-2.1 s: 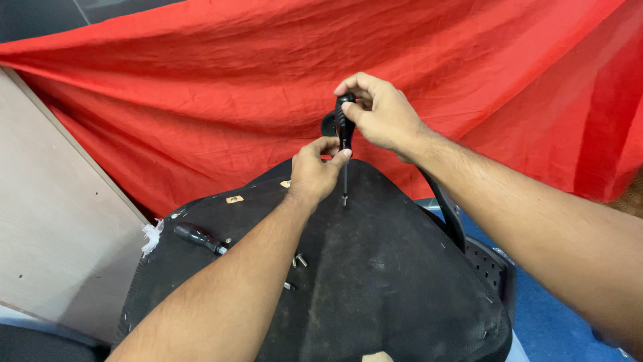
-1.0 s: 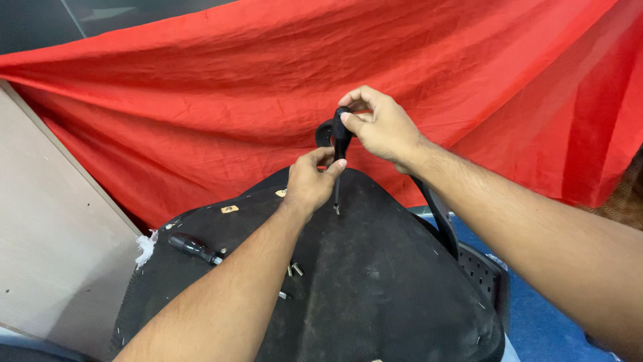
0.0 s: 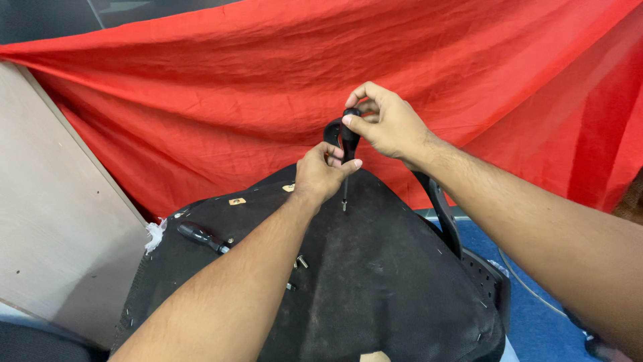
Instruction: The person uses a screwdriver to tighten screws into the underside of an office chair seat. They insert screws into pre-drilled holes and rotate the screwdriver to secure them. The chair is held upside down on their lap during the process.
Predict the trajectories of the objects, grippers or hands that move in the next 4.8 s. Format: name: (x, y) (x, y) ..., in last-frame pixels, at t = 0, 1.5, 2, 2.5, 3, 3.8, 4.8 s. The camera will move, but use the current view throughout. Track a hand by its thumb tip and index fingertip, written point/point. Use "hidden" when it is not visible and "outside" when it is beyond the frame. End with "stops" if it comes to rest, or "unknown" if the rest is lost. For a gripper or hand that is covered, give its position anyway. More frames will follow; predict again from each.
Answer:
black-handled Phillips screwdriver: (349, 148) (348, 145) (348, 146) (345, 147) (351, 151) (380, 159) (375, 237)
left hand: (358, 166)/(342, 160) (355, 164)/(346, 155) (356, 162)/(344, 151) (360, 164)/(341, 162) (362, 175)/(345, 165) (342, 202)/(337, 200) (336, 255)/(331, 252)
right hand: (346, 120)/(349, 108) (354, 116)/(342, 106) (353, 113)/(349, 98) (343, 118)/(339, 108) (345, 126)/(352, 117) (403, 130)/(415, 122) (416, 213)/(407, 227)

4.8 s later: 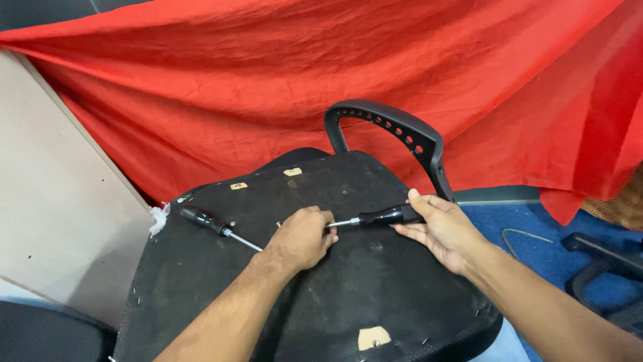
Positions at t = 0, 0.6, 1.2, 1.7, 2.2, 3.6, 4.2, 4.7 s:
black-handled Phillips screwdriver: (374, 217) (374, 251) (378, 251) (383, 239) (412, 230) (472, 236) (435, 223) (517, 271)
black office chair seat: (313, 263) (313, 263) (313, 263) (304, 269) (312, 271) (288, 265) (290, 265) (330, 264)
left hand: (335, 236)/(330, 233) (311, 244)/(318, 229) (233, 251)/(230, 227) (162, 274)/(157, 294) (164, 274)/(176, 302) (155, 334)/outside (224, 349)/outside (326, 357)/outside
right hand: (414, 193)/(405, 207) (375, 271)/(377, 267) (389, 273)/(381, 261) (378, 260)/(394, 262) (399, 250)/(404, 256) (449, 217)/(448, 210) (412, 205)/(409, 214) (487, 259)/(481, 261)

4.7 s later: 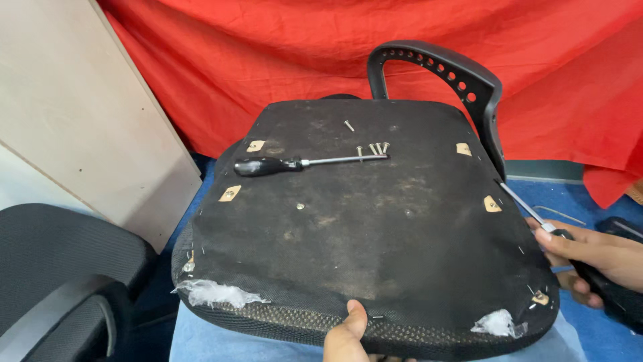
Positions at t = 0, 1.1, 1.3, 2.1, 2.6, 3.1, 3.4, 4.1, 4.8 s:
black-handled Phillips screwdriver: (563, 241) (594, 230) (590, 227) (603, 230) (568, 153) (541, 132) (545, 139) (495, 202) (516, 150)
black office chair seat: (364, 213) (394, 220) (399, 222) (398, 224) (406, 216) (391, 216) (380, 231) stops
left hand: (351, 300)/(380, 317) (252, 200)/(259, 231) (251, 208)/(264, 241) (268, 262)/(266, 296) (355, 312)/(342, 318) (355, 329)/(349, 337) (312, 296)/(306, 336) (407, 237)/(398, 196) (403, 236)/(402, 235)
right hand: (533, 225)/(521, 231) (558, 224)/(564, 223) (575, 225)/(577, 246) (577, 208)/(579, 246) (545, 145)/(538, 173) (521, 123)/(522, 137) (528, 132)/(537, 128) (514, 204)/(511, 189) (568, 106)/(576, 78)

